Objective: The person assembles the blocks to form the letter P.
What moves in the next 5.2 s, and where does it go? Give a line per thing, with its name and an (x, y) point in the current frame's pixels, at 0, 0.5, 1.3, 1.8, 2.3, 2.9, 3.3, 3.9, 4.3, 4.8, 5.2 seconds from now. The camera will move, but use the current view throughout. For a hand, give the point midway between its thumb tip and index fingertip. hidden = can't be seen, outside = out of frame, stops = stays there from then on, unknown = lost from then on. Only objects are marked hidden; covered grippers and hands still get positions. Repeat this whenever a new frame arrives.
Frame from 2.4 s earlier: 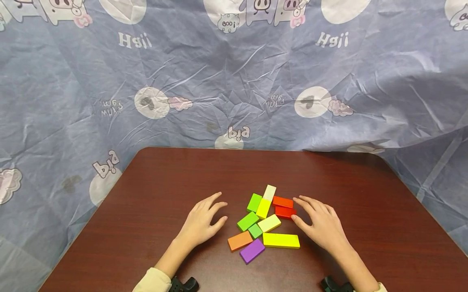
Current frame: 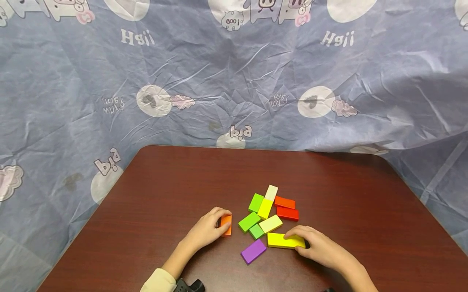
orange block: (227, 225) (230, 218) (233, 216) (233, 214) stops
long yellow block: (285, 241) (270, 248) (235, 264) (232, 253) (233, 245) stops
right hand: (296, 244) (279, 253) (240, 275) (232, 261) (236, 247) (235, 245) (235, 244) (236, 245) (243, 234) (250, 232) (250, 236)

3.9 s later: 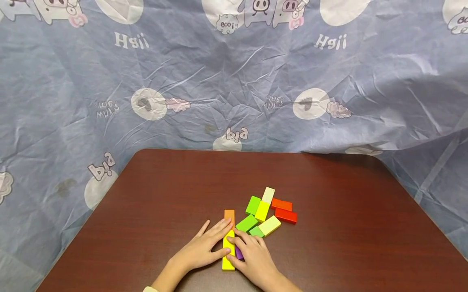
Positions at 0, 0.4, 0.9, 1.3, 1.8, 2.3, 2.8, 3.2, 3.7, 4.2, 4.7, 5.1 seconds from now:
lime green rectangular block: (246, 223) (246, 223) (244, 223) (243, 226) (246, 217) (244, 204) (231, 199) (230, 201) (235, 200) stops
lime green rectangular block: (253, 205) (253, 205) (253, 205) (253, 205) (253, 205) (253, 205) (253, 205) (253, 205) (253, 205) (253, 205) (253, 205) (255, 187)
right hand: (233, 248) (240, 237) (247, 235) (247, 239) (250, 227) (249, 212) (238, 207) (234, 211) (240, 210) (242, 211) (242, 211) (252, 200)

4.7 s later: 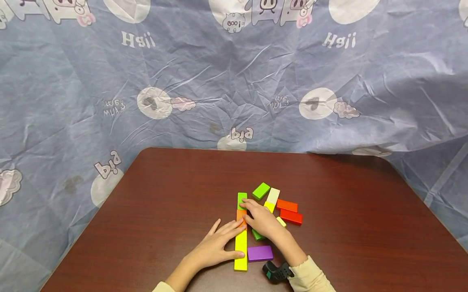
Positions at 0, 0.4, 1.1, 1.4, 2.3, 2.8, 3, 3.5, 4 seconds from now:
lime green rectangular block: (261, 191) (262, 189) (256, 189) (251, 182) (242, 185) stops
cream block: (273, 195) (273, 195) (273, 195) (273, 195) (273, 195) (273, 195) (275, 194) (268, 193) (263, 192)
right hand: (247, 211) (257, 201) (258, 200) (254, 194) (249, 197) (265, 199) (278, 201) (274, 200) (266, 203)

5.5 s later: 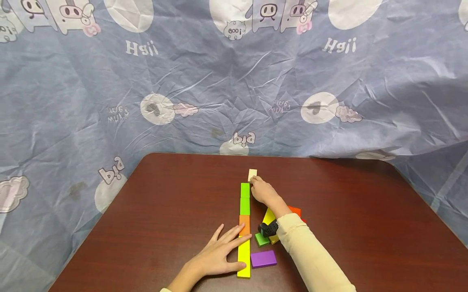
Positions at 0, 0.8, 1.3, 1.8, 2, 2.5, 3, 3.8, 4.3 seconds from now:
short bright yellow block: (268, 217) (268, 217) (268, 217) (268, 217) (268, 217) (268, 214) (264, 208) (261, 201) (258, 199)
right hand: (256, 184) (251, 185) (250, 185) (260, 193) (266, 200) (272, 214) (268, 208) (267, 209) (264, 208)

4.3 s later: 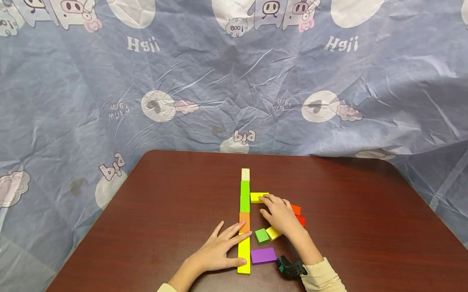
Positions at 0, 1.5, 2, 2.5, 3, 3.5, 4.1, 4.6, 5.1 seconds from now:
short bright yellow block: (259, 197) (259, 172) stops
orange-red block: (296, 209) (296, 209) (296, 209) (296, 209) (296, 209) (292, 208) (287, 207) (282, 203) (277, 199)
right hand: (265, 206) (265, 179) unknown

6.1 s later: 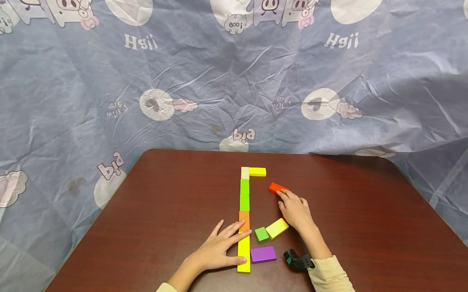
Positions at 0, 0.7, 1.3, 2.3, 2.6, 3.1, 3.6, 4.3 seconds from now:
orange-red block: (277, 188) (276, 178) stops
red block: (291, 218) (291, 218) (291, 218) (295, 218) (295, 216) (294, 205) (291, 200) (290, 190)
right hand: (283, 197) (283, 184) (280, 183) (293, 205) (297, 219) (296, 207) (293, 203) (294, 193)

